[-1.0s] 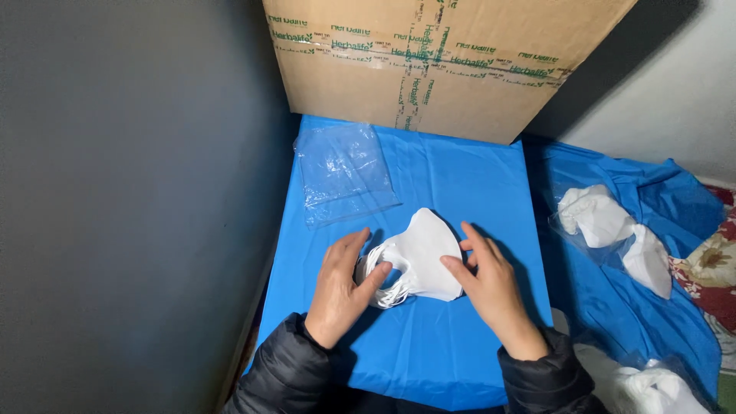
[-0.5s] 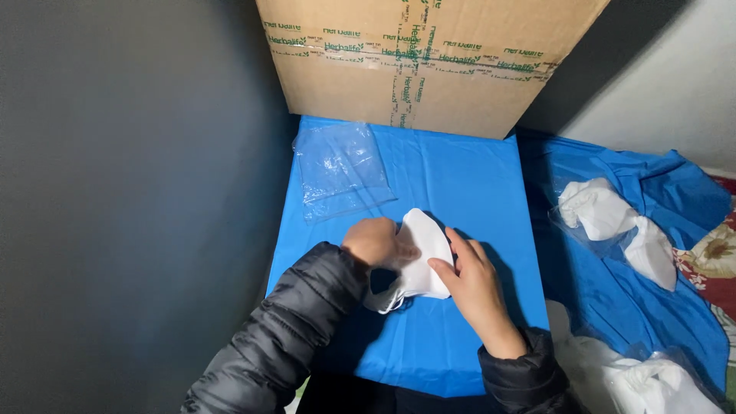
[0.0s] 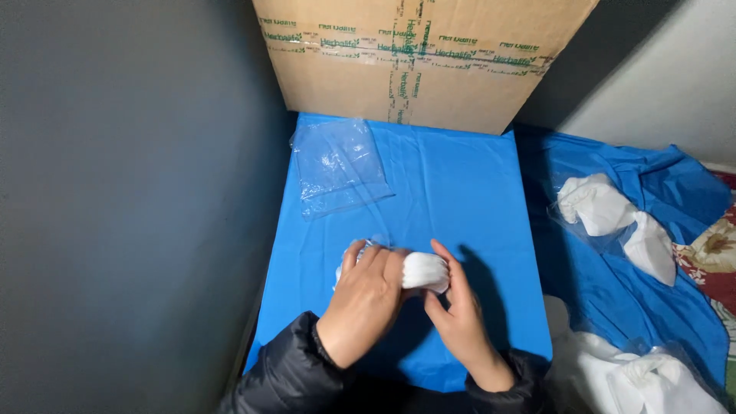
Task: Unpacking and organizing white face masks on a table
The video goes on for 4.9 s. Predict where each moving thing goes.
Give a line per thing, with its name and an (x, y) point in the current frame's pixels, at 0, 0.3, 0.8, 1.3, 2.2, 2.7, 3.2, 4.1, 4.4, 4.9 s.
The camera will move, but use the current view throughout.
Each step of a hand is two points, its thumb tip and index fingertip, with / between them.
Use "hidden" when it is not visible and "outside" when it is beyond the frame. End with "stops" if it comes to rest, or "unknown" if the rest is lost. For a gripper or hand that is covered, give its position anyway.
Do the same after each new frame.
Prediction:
stack of white face masks: (412, 271) (412, 278) (411, 280) (413, 280) (398, 288) (392, 294) (383, 306) (377, 303) (382, 293) (377, 292)
clear plastic bag: (340, 167) (340, 167) (340, 167) (340, 167) (340, 167) (339, 165) (393, 211) (386, 216) (385, 210) (385, 210)
left hand: (417, 279)/(411, 260) (407, 283)/(405, 269) (415, 291)/(408, 262) (412, 285)/(407, 275) (371, 311)/(355, 259) (321, 193)/(324, 159) (372, 237)/(373, 210) (364, 231)/(363, 218) (362, 236)/(360, 218) (364, 236)/(367, 223)
right hand: (425, 289)/(434, 245) (428, 295)/(435, 258) (431, 306)/(437, 254) (427, 310)/(450, 250) (424, 287)/(419, 267) (420, 289)/(416, 268) (416, 296)/(413, 274) (411, 289)/(408, 279) (412, 284)/(411, 247) (407, 278)/(383, 262)

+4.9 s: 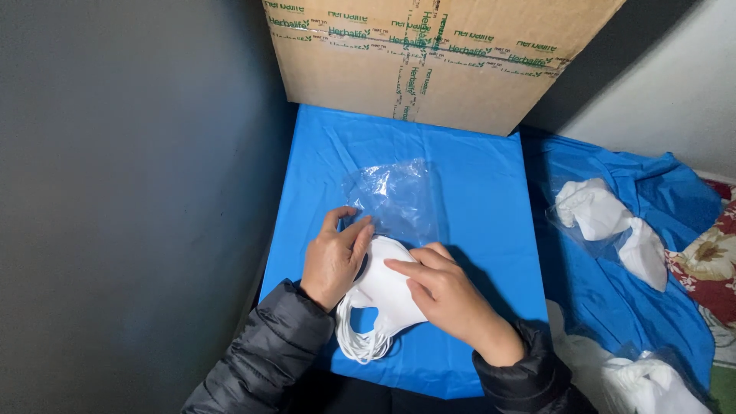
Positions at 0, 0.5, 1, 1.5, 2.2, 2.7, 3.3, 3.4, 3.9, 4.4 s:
stack of white face masks: (383, 292) (385, 283) (389, 280) (391, 272) (391, 262) (396, 242) (371, 199) (367, 198) (366, 203) (371, 208)
clear plastic bag: (393, 207) (395, 212) (388, 213) (393, 212) (398, 212) (396, 211) (374, 202) (370, 201) (368, 210) (370, 215)
left hand: (369, 233)/(371, 220) (374, 236)/(381, 220) (380, 254)/(339, 218) (378, 255)/(338, 206) (360, 254)/(350, 221) (363, 259)/(368, 223) (356, 258)/(351, 216) (354, 257)/(347, 216) (370, 256)/(368, 210) (352, 247)/(351, 212)
right hand: (412, 277)/(388, 261) (416, 269)/(396, 246) (417, 262)/(406, 246) (403, 325)/(405, 242) (429, 265)/(402, 239) (433, 243)/(405, 223) (401, 219)/(384, 184) (399, 223)/(374, 193) (394, 241)/(376, 209) (406, 262)/(395, 231)

